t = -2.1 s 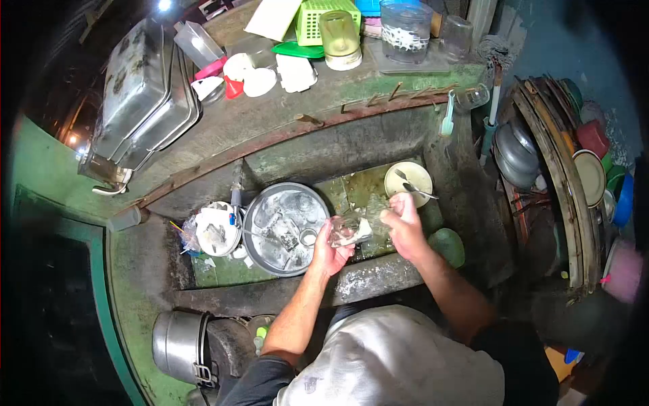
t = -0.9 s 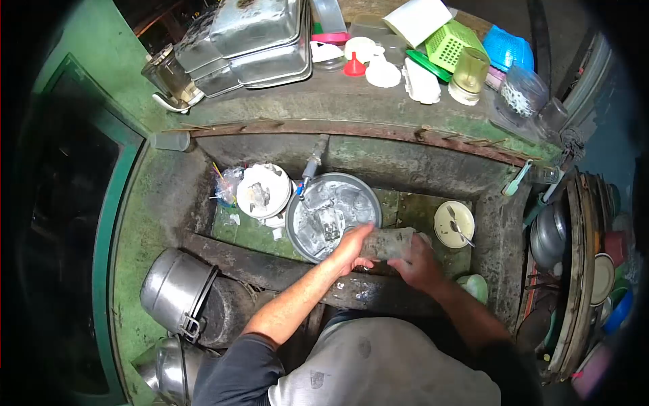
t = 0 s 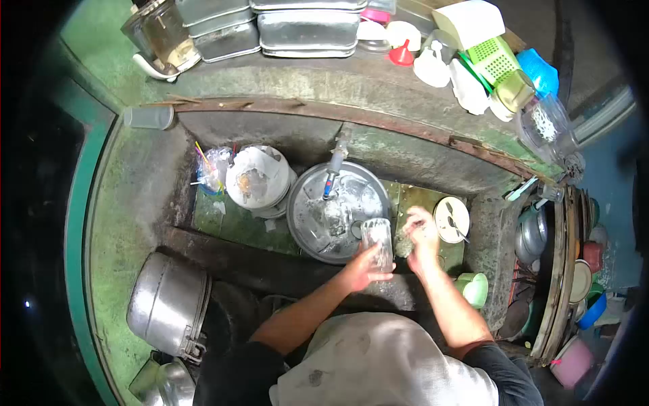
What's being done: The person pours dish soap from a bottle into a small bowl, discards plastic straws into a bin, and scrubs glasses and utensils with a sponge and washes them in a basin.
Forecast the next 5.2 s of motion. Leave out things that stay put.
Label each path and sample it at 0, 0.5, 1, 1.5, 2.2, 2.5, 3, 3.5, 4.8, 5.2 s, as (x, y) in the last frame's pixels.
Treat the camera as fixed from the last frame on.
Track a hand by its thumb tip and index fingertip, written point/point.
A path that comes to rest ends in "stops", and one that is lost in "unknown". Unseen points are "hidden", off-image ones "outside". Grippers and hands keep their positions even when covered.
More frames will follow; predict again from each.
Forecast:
clear glass mug: (376, 244) (350, 224) (343, 207) (317, 199) (345, 200) hidden hidden hidden hidden hidden
gray-green scrubbing sponge: (404, 242) (363, 246) (392, 238) (400, 237) (413, 236) (419, 236) (407, 216) (460, 224) (456, 236) (432, 222)
metal spoon and fork: (454, 223) (454, 223) (454, 223) (450, 219) (443, 209) (408, 223) (399, 225) (427, 244) (428, 254) (404, 241)
left hand: (378, 246)/(384, 241) (350, 233)/(353, 229) (344, 213)/(341, 212) (320, 206)/(300, 203) (388, 239)/(380, 232) (413, 221)/(418, 225) (403, 244)/(402, 244) (426, 262)/(421, 264) (424, 267)/(424, 271) (397, 260)/(397, 263)
right hand: (405, 228)/(410, 214) (363, 232)/(369, 229) (387, 236)/(390, 235) (461, 232)/(460, 232) (442, 220)/(443, 218) (415, 240)/(415, 232) (404, 212)/(406, 207) (465, 210)/(466, 211) (466, 212)/(454, 214) (441, 200)/(431, 206)

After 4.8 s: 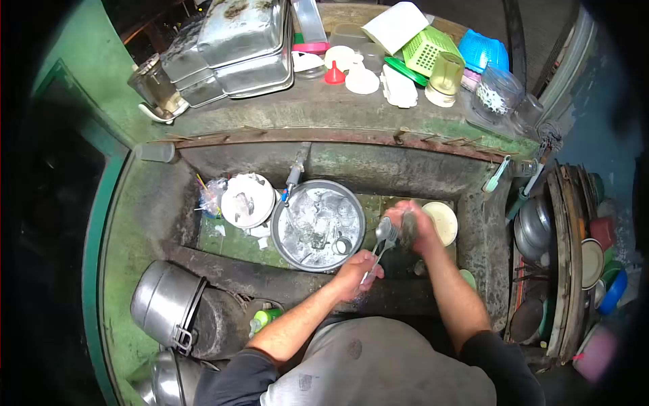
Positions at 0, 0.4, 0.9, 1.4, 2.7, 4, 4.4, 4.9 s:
gray-green scrubbing sponge: (408, 226) (382, 216) hidden hidden (489, 274) (433, 260) (462, 286) (503, 314)
metal spoon and fork: (380, 247) (346, 229) (331, 221) (322, 215) hidden hidden hidden hidden
clear glass mug: (420, 267) (420, 267) (420, 267) (420, 267) (420, 267) (420, 267) (420, 267) (401, 258)
plastic straw: hidden hidden hidden hidden (409, 249) (187, 186) hidden hidden
left hand: (373, 258)/(375, 262) (348, 253)/(348, 256) (325, 235)/(331, 244) (314, 223)/(317, 223) (418, 266)/(414, 265) (187, 197)/(184, 195) (373, 262)/(380, 256) (406, 266)/(403, 261)
right hand: (413, 201)/(402, 205) (388, 194)/(380, 202) (329, 238)/(335, 237) (430, 251)/(435, 254) (484, 270)/(483, 269) (425, 251)/(427, 248) (457, 274)/(460, 273) (502, 301)/(502, 299)

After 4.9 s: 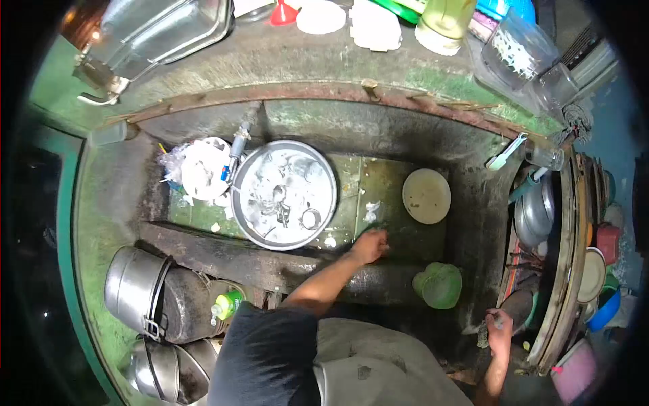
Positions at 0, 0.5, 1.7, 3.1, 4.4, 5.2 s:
gray-green scrubbing sponge: (487, 331) (471, 277) (311, 244) (460, 312) (355, 240) (293, 257)
clear glass mug: (379, 238) (236, 189) (162, 176) (407, 245) hidden hidden
long metal spoon: hidden hidden (300, 210) (444, 259) (354, 237) (306, 219)
left hand: (383, 248)/(380, 242) (248, 201)/(238, 202) (150, 177)/(159, 174) (407, 243)/(405, 239) (338, 277)/(345, 246) (280, 247)/(287, 257)
right hand: (488, 315)/(489, 312) (459, 274)/(462, 274) (310, 219)/(309, 223) (469, 294)/(465, 288) (353, 201)/(364, 211) (288, 228)/(287, 227)

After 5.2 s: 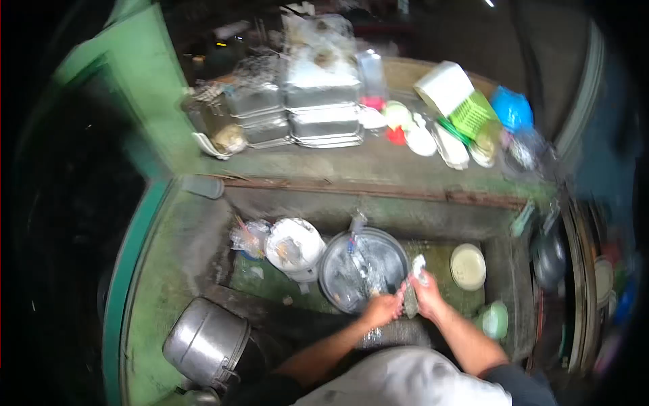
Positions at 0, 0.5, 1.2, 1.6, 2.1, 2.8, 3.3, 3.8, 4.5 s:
gray-green scrubbing sponge: (411, 299) (411, 315) hidden hidden (509, 319) (480, 316) (468, 286) (480, 295) (497, 288)
clear glass mug: hidden (448, 288) (458, 287) (459, 277) (374, 256) (289, 250) (373, 278) (514, 294) (535, 288)
long metal spoon: (411, 277) (361, 284) (363, 278) stops
left hand: (399, 295)/(400, 304) (351, 268)/(358, 272) (440, 303)/(443, 295) (443, 292)/(438, 291) (363, 271)/(354, 271) (267, 254)/(274, 255) (361, 293)/(348, 275) (479, 317)/(493, 285) (495, 272)/(494, 269)
right hand: (409, 279)/(407, 279) (407, 319)/(409, 314) (530, 332)/(529, 334) (543, 330)/(542, 333) (512, 300)/(511, 303) (481, 298)/(481, 301) (481, 283)/(480, 272) (469, 321)/(465, 309) (498, 310)/(495, 294)

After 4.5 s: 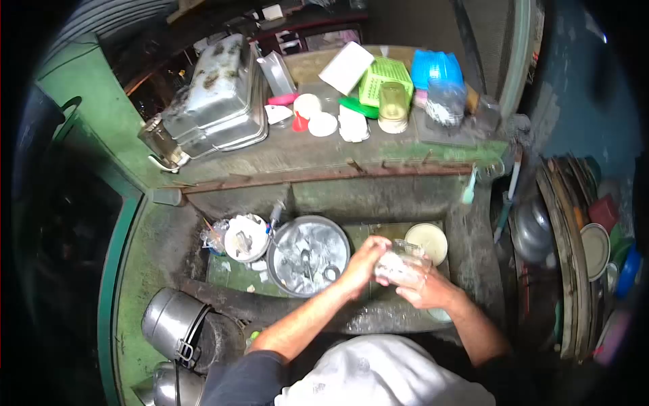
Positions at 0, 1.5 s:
gray-green scrubbing sponge: (393, 266) (373, 246)
clear glass mug: (402, 266) (329, 264)
left hand: (384, 246)/(389, 244) (359, 273)/(362, 260)
right hand: (400, 291)/(389, 272) (381, 235)/(382, 235)

